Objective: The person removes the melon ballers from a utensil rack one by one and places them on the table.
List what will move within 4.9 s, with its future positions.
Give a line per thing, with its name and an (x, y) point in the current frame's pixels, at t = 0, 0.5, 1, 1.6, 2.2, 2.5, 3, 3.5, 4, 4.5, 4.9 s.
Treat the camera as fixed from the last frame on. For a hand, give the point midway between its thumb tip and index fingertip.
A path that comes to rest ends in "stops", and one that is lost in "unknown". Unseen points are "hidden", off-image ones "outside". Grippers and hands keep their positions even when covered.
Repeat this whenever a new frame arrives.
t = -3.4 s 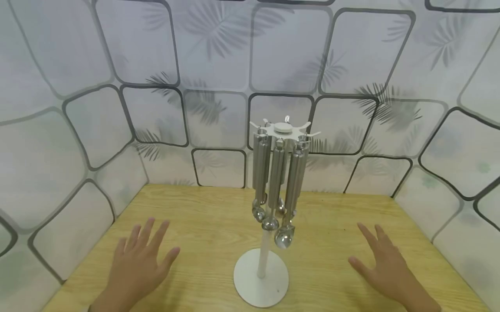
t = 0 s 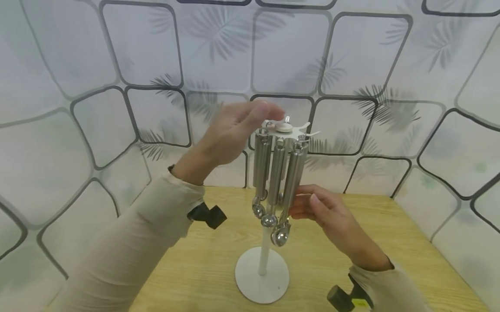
large steel melon baller: (290, 193) (290, 198) (293, 198) (312, 191) (337, 190) (345, 191) (349, 199) (350, 207) (348, 218) (345, 233) (341, 242)
left hand: (272, 113) (277, 119) (279, 120) (281, 122) (283, 121) (283, 123) (284, 126) stops
right hand: (299, 193) (286, 205) (290, 205) (309, 199) (333, 194) (341, 195) (345, 201) (346, 207) (346, 217) (342, 229) (339, 235)

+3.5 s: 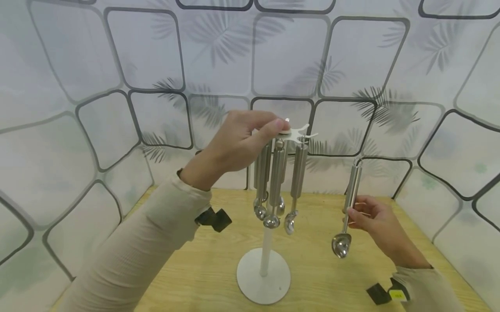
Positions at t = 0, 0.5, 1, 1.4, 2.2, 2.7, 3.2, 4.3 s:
large steel melon baller: (349, 207) (348, 218) (345, 233) (341, 242) (335, 256) (333, 259) stops
right hand: (346, 207) (346, 217) (342, 230) (340, 236) (333, 251) stops

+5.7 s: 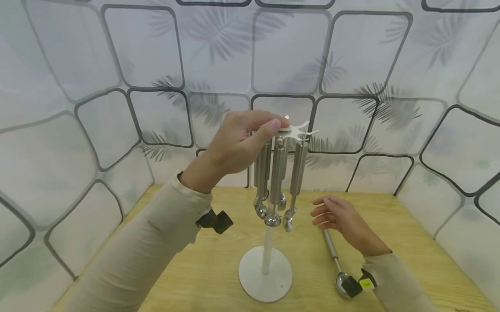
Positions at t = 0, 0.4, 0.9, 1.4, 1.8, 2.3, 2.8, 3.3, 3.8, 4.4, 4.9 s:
medium steel melon baller: (296, 184) (296, 184) (296, 184) (298, 184) (301, 184) (312, 182) (328, 189) (337, 203) (345, 215) (351, 230) (352, 240)
right hand: (317, 201) (310, 194) (302, 186) (293, 187) (294, 187) (305, 186) (321, 190) (331, 203) (339, 211) (345, 224) (347, 233)

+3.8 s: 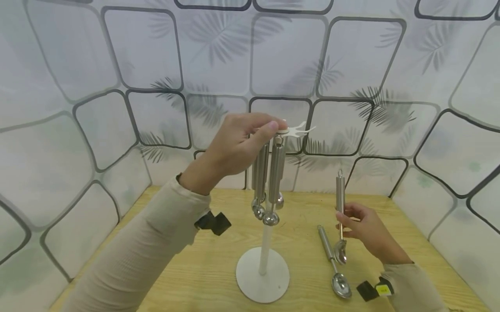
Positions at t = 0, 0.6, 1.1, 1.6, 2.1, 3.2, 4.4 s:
medium steel melon baller: (341, 216) (347, 230) (348, 241) (346, 246) (343, 252) stops
right hand: (336, 211) (342, 225) (343, 234) (341, 241) (339, 245) (339, 249) (338, 233)

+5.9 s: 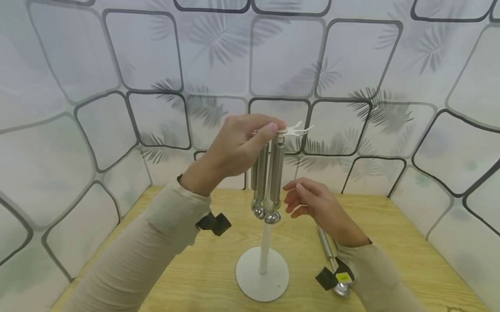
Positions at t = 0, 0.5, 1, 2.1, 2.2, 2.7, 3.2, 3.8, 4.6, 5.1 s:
small steel melon baller: (275, 180) (274, 183) (272, 184) (321, 184) (322, 187) (330, 194) (339, 201) (348, 213) (356, 234) (356, 247)
right hand: (289, 189) (271, 198) (270, 199) (317, 197) (320, 198) (327, 202) (335, 207) (345, 217) (356, 236) (355, 248)

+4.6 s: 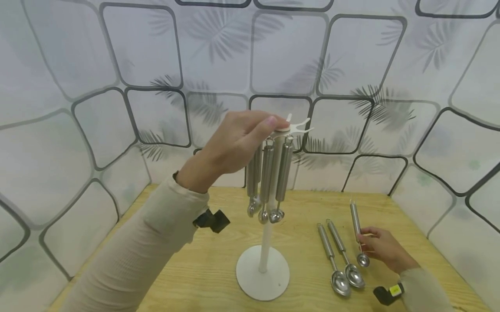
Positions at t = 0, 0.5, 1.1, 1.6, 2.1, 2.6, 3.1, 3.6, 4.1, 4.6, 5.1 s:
small steel melon baller: (358, 233) (357, 246) (356, 251) (355, 251) (357, 253) (357, 253) (357, 253) (357, 253) hidden hidden hidden
small steel melon baller: (282, 180) (282, 180) (282, 180) (282, 180) (282, 180) (282, 180) (282, 180) (282, 180) (282, 180) (282, 180) (293, 179)
right hand: (357, 235) (356, 247) (354, 253) (354, 253) (358, 249) (350, 221) (332, 203) (314, 195) (300, 190) (292, 185) (287, 187)

